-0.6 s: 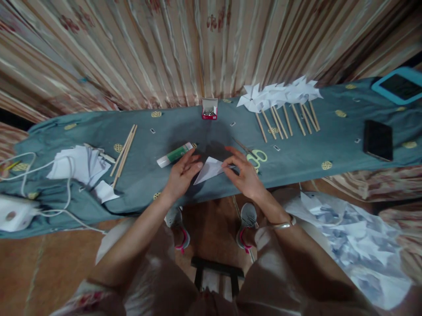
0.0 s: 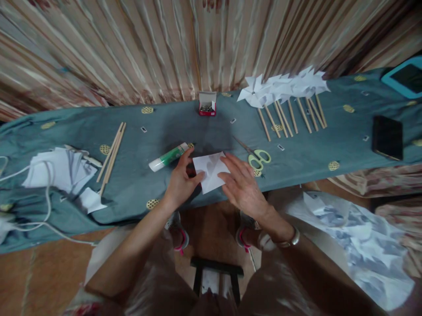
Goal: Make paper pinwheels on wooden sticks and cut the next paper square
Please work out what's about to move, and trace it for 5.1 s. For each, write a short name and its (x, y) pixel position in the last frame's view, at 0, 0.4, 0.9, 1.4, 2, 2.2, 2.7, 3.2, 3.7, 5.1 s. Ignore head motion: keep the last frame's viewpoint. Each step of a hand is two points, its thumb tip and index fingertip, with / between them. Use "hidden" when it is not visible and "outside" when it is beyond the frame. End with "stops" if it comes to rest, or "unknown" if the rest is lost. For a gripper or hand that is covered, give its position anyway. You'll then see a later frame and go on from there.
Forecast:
white paper square: (210, 171) (220, 174) (218, 174) (216, 178) (215, 181) (215, 181) (217, 177) (219, 175) (216, 174) (210, 179)
left hand: (203, 173)/(194, 148) (194, 176)/(214, 163) (203, 177)/(210, 176) (204, 183)/(212, 177) (204, 183)/(208, 172) (202, 183)/(206, 172) (198, 183)/(201, 172) (199, 182)/(202, 173) (204, 188)/(204, 172) (194, 177)/(200, 171)
right hand: (225, 182)/(218, 180) (226, 187)/(218, 185) (225, 188)/(218, 186) (221, 172)/(217, 169) (208, 161)/(211, 160) (213, 159)/(213, 157) (225, 155)/(221, 152) (243, 161)/(231, 154) (231, 195)/(217, 184) (216, 171)/(205, 165)

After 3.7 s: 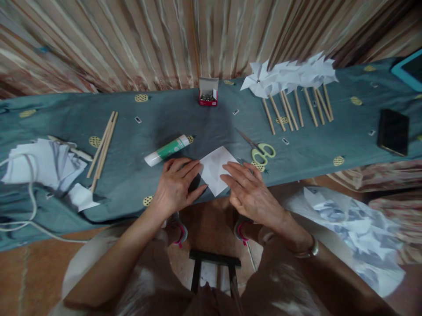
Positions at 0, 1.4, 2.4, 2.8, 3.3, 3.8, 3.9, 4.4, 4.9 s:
left hand: (204, 184)/(205, 167) (194, 173)/(200, 166) (197, 172)/(204, 166) (203, 175)/(211, 169) (206, 180)/(207, 177) (208, 180)/(214, 167) (212, 186)/(222, 174) (215, 187)/(224, 173) (215, 188)/(224, 171)
right hand: (233, 191)/(219, 179) (217, 166)/(205, 159) (227, 191)/(215, 182) (229, 184)/(219, 179) (230, 175)/(226, 176) (227, 164)/(226, 167) (227, 164)/(225, 166) stops

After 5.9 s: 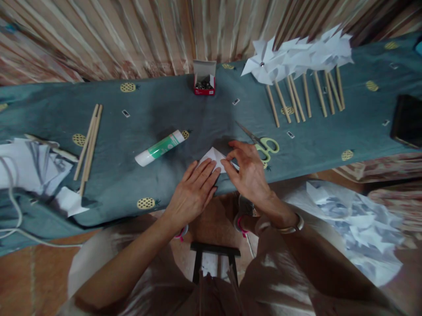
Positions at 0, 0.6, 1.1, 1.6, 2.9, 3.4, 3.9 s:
white paper square: (214, 160) (216, 161) (215, 164) (214, 165) (206, 149) (203, 146) (214, 121)
left hand: (214, 188)/(222, 170) (215, 188)/(221, 171) (207, 193)/(209, 173) (192, 199)/(192, 180) unknown
right hand: (223, 160)/(224, 162) (221, 169)/(227, 161) (230, 168)/(230, 162) (244, 170)/(235, 165) (222, 163)/(221, 164) (219, 161)/(217, 162) (230, 145)/(228, 145)

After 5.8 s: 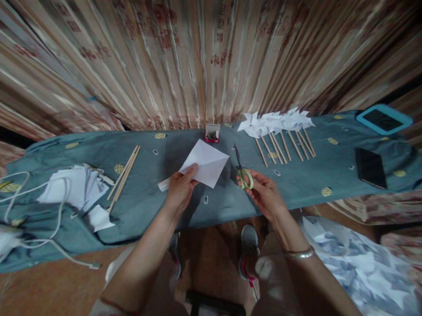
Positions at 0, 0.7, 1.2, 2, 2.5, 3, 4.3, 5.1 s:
white paper square: (205, 163) (203, 162) (212, 169) (192, 157) (197, 159) (198, 160) (202, 162) (203, 163)
green-handled scissors: (242, 172) (229, 173) (234, 171) (218, 201) (218, 199) stops
left hand: (200, 164)/(197, 165) (199, 164)/(195, 163) (208, 170)/(205, 174) (188, 161)/(186, 165) (192, 164)/(190, 167) (195, 165)/(192, 168) (197, 166)/(195, 169) (199, 168)/(196, 170)
right hand: (244, 177)/(242, 173) (223, 176)/(225, 170) (220, 177)/(228, 171) (213, 211)/(211, 209) (213, 211)/(211, 207) stops

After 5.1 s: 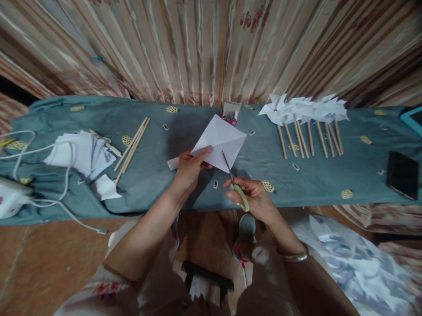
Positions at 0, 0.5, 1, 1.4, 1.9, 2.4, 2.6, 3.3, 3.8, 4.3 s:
white paper square: (220, 143) (222, 144) (221, 144) (203, 132) (232, 168) (240, 156) (234, 156) (205, 137) (214, 143) (216, 144)
green-handled scissors: (233, 182) (233, 182) (233, 181) (237, 186) (273, 161) (268, 159) (264, 159) (237, 187) stops
left hand: (216, 148)/(210, 150) (218, 149)/(212, 151) (217, 149)/(212, 151) (201, 138)/(196, 140) (229, 167)/(227, 167) (247, 172)/(243, 166) (243, 170)/(238, 168) (213, 145)/(207, 145) (220, 151)/(215, 151) (221, 153)/(217, 152)
right hand: (224, 195)/(225, 190) (223, 195)/(225, 190) (221, 194)/(224, 191) (226, 199)/(229, 196) (254, 168)/(259, 158) (249, 164)/(258, 158) (245, 164)/(253, 158) (226, 199)/(227, 195) (226, 199)/(229, 201) (226, 199)/(228, 200)

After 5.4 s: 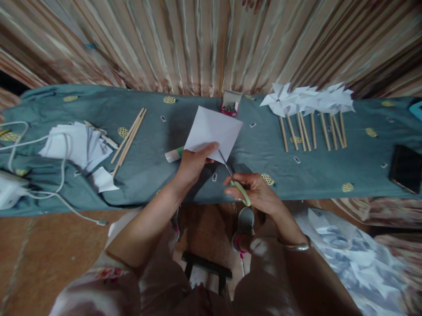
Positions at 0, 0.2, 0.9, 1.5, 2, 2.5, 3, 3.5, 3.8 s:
white paper square: (214, 134) (214, 134) (219, 138) (221, 139) (222, 139) (222, 139) (216, 135) (218, 132) (234, 150)
green-handled scissors: (233, 179) (233, 179) (234, 178) (234, 177) (235, 177) (234, 177) (235, 179) (265, 161) (281, 150)
left hand: (219, 143)/(214, 143) (219, 144)/(213, 143) (222, 152)/(217, 150) (224, 154)/(219, 152) (224, 154)/(219, 154) (224, 154)/(219, 152) (220, 149)/(215, 147) (218, 147)/(214, 142) (227, 160)/(227, 158)
right hand: (222, 194)/(227, 193) (222, 194)/(227, 193) (223, 191)/(227, 189) (223, 191)/(228, 189) (223, 189)/(228, 188) (223, 189)/(229, 190) (223, 190)/(229, 191) (250, 165)/(248, 160) (264, 150)/(262, 145)

